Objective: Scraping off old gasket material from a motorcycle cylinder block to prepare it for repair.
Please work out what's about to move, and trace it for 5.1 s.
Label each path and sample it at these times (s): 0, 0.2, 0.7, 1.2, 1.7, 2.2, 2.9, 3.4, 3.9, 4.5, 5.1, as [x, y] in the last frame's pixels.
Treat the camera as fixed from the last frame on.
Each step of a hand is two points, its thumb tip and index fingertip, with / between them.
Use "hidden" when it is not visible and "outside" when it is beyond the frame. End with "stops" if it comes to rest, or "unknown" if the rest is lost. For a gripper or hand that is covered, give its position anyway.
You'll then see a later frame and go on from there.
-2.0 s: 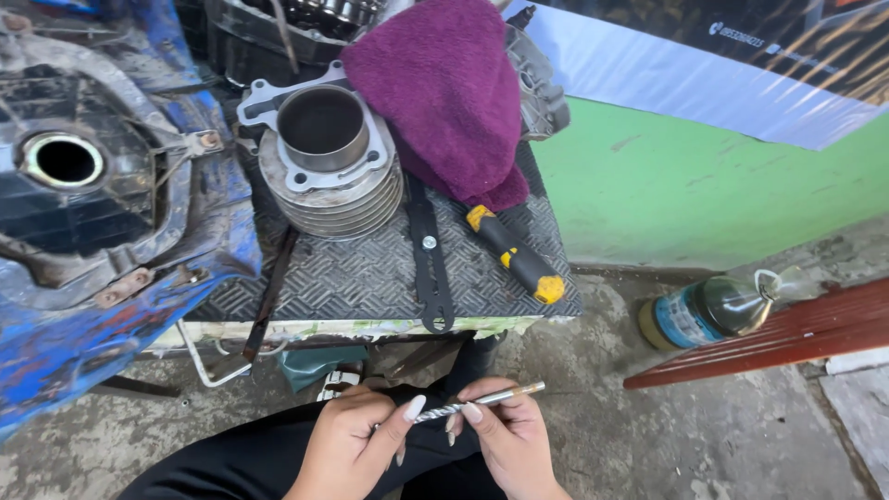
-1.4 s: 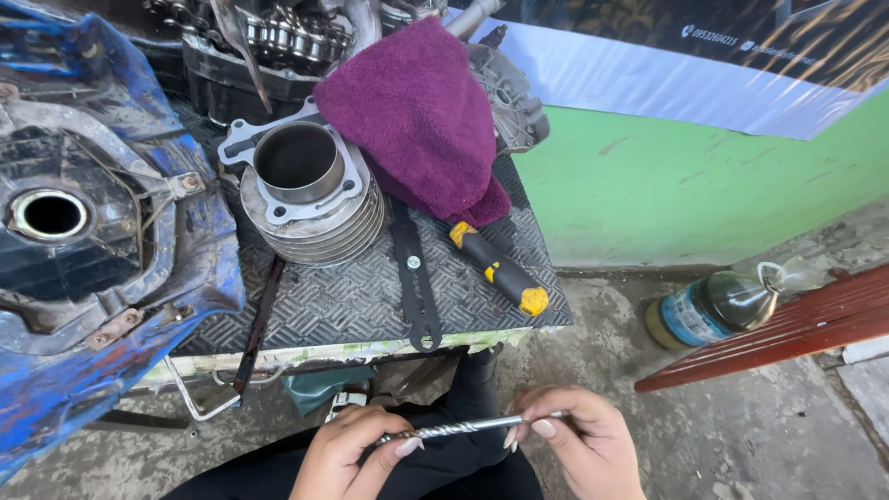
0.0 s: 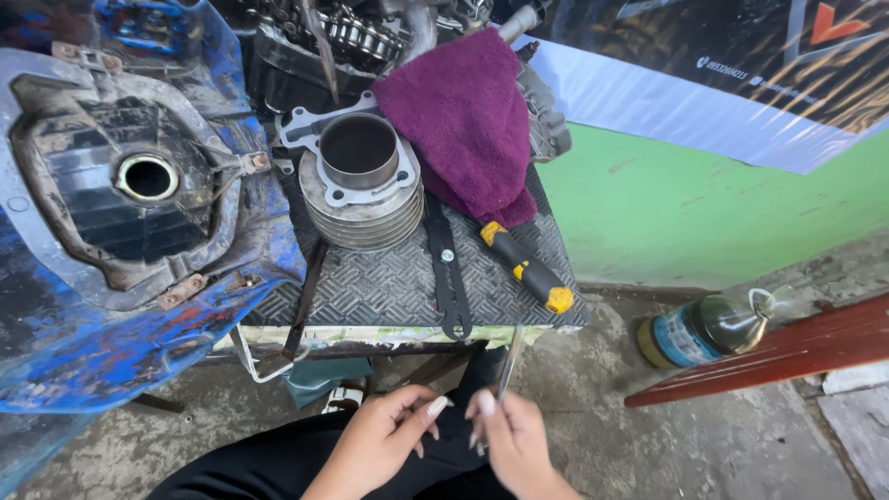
silver drill bit: [506, 372] [412, 432] [519, 408] [501, 303] stops
black utility knife: [449, 269] [449, 269] [449, 269] [449, 269] [449, 269] [495, 380] [596, 359] [569, 362] [507, 389] [497, 379] [495, 376]
finned metal cylinder block: [360, 178] [360, 178] [360, 178] [360, 178] [360, 178] [361, 191] [409, 276] [410, 276] [408, 281] [394, 276] [395, 276]
left hand: [431, 414]/[439, 411] [448, 440]/[465, 428] [446, 455]/[467, 411] [434, 438]/[453, 411] [448, 297]/[428, 237] [462, 223]/[392, 158] [481, 320]/[435, 225] [471, 320]/[418, 227] [466, 322]/[422, 233] [446, 327]/[408, 241] [441, 328]/[406, 243]
right hand: [486, 400]/[474, 417] [436, 469]/[432, 454] [550, 403]/[557, 396] [456, 337]/[479, 288] [476, 358]/[469, 338] [574, 435]/[547, 407] [718, 376]/[698, 363] [641, 402]/[659, 393] [558, 451]/[549, 407] [563, 410]/[552, 387] [558, 406]/[554, 387]

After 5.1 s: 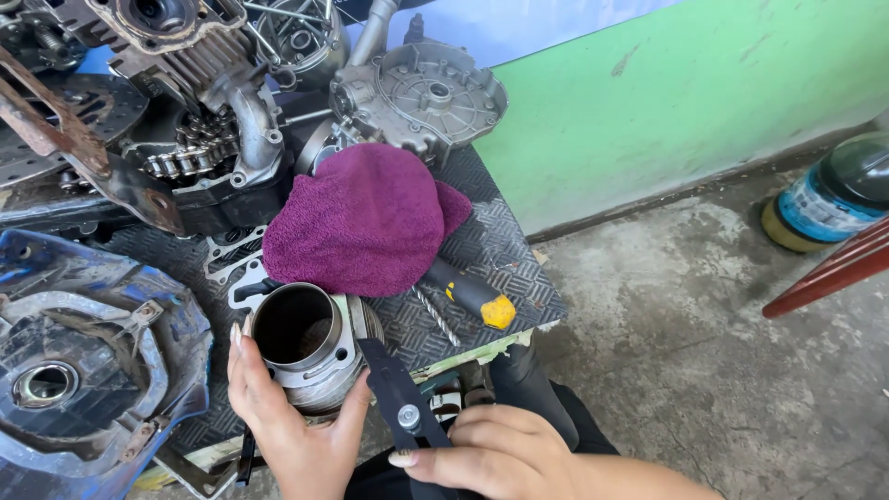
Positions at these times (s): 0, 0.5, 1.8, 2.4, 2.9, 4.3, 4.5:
black utility knife: [411, 424] [408, 421] [414, 408] [412, 426] [656, 416] [427, 432] [424, 433]
left hand: [366, 379]/[249, 343] [361, 385]/[251, 344] [365, 381]/[251, 344] [363, 388]/[251, 347] [395, 441]/[220, 367] [374, 395]/[240, 349] [371, 393]/[242, 351]
right hand: [426, 475]/[418, 453] [427, 472]/[416, 446] [419, 491]/[432, 468] [433, 484]/[421, 452] [768, 458]/[757, 488] [444, 489]/[437, 478] [430, 490]/[434, 478]

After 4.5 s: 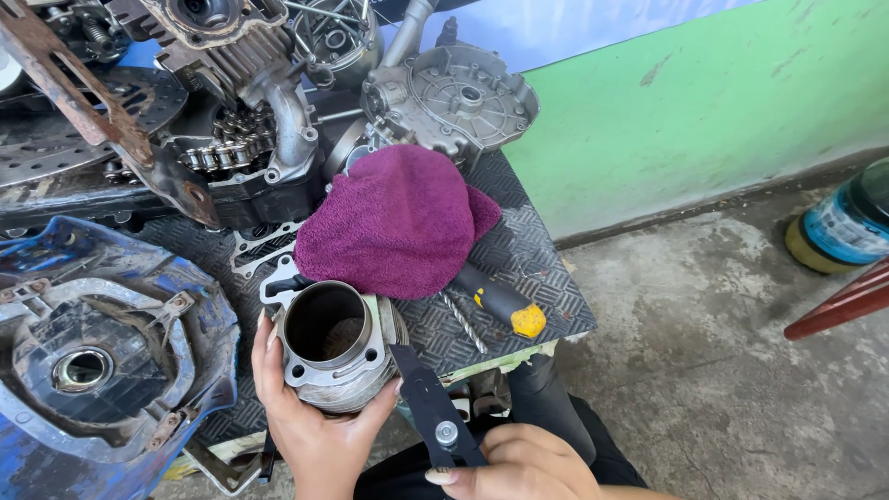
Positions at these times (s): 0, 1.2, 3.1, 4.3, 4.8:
black utility knife: [444, 431] [432, 446] [692, 409] [671, 499] [654, 346]
left hand: [394, 387]/[273, 337] [393, 383]/[280, 343] [377, 462]/[346, 442] unknown
right hand: [455, 486]/[459, 475] [463, 494]/[457, 486] [739, 445]/[735, 464] [598, 451]/[560, 442] [616, 328]/[620, 303]

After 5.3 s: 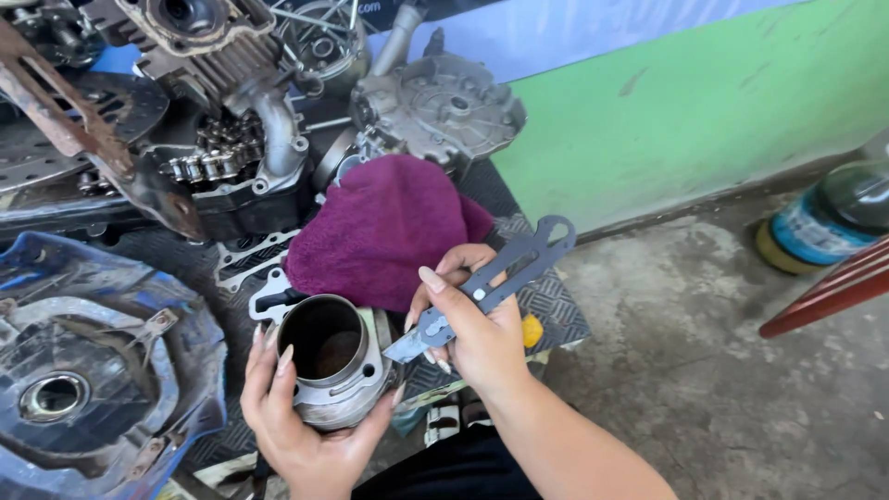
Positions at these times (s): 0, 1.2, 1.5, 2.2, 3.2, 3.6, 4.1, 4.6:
black utility knife: [489, 287] [465, 277] [464, 281] [470, 284] [475, 255] [501, 273] [477, 256] [464, 263]
right hand: [437, 282]/[447, 266] [409, 293]/[425, 280] [405, 299]/[420, 286] [414, 294]/[431, 282] [415, 264]/[429, 250] [426, 262]/[444, 255] [420, 265]/[439, 251] [412, 272]/[423, 255]

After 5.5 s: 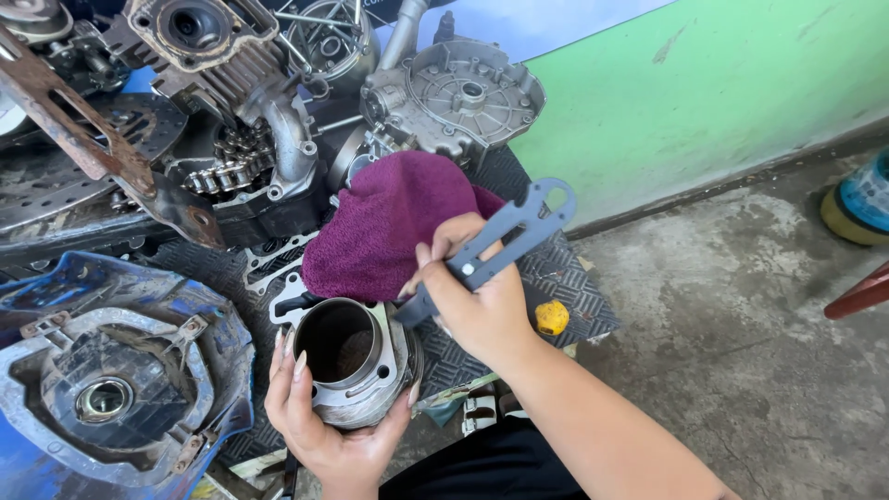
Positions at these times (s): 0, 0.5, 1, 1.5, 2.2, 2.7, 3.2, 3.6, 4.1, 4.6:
black utility knife: [486, 253] [460, 257] [469, 262] [496, 290] [480, 357] [480, 355] [467, 351] [465, 356] [446, 365] [441, 375]
finned metal cylinder block: [349, 360] [345, 356] [344, 353] [342, 358] [335, 362] [328, 363] [322, 369] [318, 367] [310, 367] [308, 367]
left hand: [409, 387]/[302, 364] [407, 384]/[301, 359] [407, 381]/[300, 357] [406, 380]/[294, 360] [395, 388]/[278, 359] [393, 387]/[247, 370] [390, 391]/[242, 374] [385, 390]/[245, 372] [375, 393]/[243, 371] [374, 396]/[242, 372]
right hand: [428, 273]/[431, 252] [422, 282]/[427, 264] [421, 298]/[421, 277] [423, 292]/[442, 279] [397, 349]/[415, 341] [413, 343]/[437, 337] [401, 344]/[424, 332] [403, 345]/[424, 337] [385, 353]/[405, 345] [380, 358]/[399, 354]

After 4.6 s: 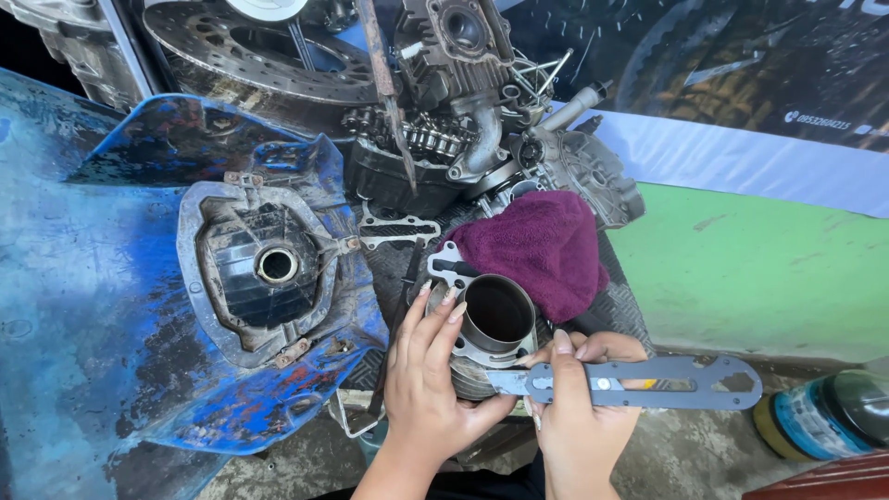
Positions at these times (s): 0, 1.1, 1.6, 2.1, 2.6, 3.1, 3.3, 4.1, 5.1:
black utility knife: [625, 382] [633, 375] [667, 373] [666, 378] [660, 405] [680, 429] [677, 436] [670, 437] [630, 418]
finned metal cylinder block: [489, 333] [507, 345] [522, 340] [531, 352] [521, 346] [510, 341] [509, 340] [506, 342] [513, 350]
left hand: [512, 383]/[459, 312] [531, 402]/[456, 313] [554, 392]/[475, 322] [516, 346]/[506, 293] [488, 329]/[498, 287] [484, 330]/[487, 282] [482, 330]/[486, 285] [482, 333]/[480, 286] [476, 334]/[483, 293]
right hand: [559, 351]/[588, 353] [569, 355]/[590, 353] [603, 347]/[626, 349] [602, 352]/[629, 349] [591, 360]/[623, 365] [607, 371]/[642, 374] [606, 378]/[639, 380] [589, 377]/[623, 388] [558, 379]/[583, 391]

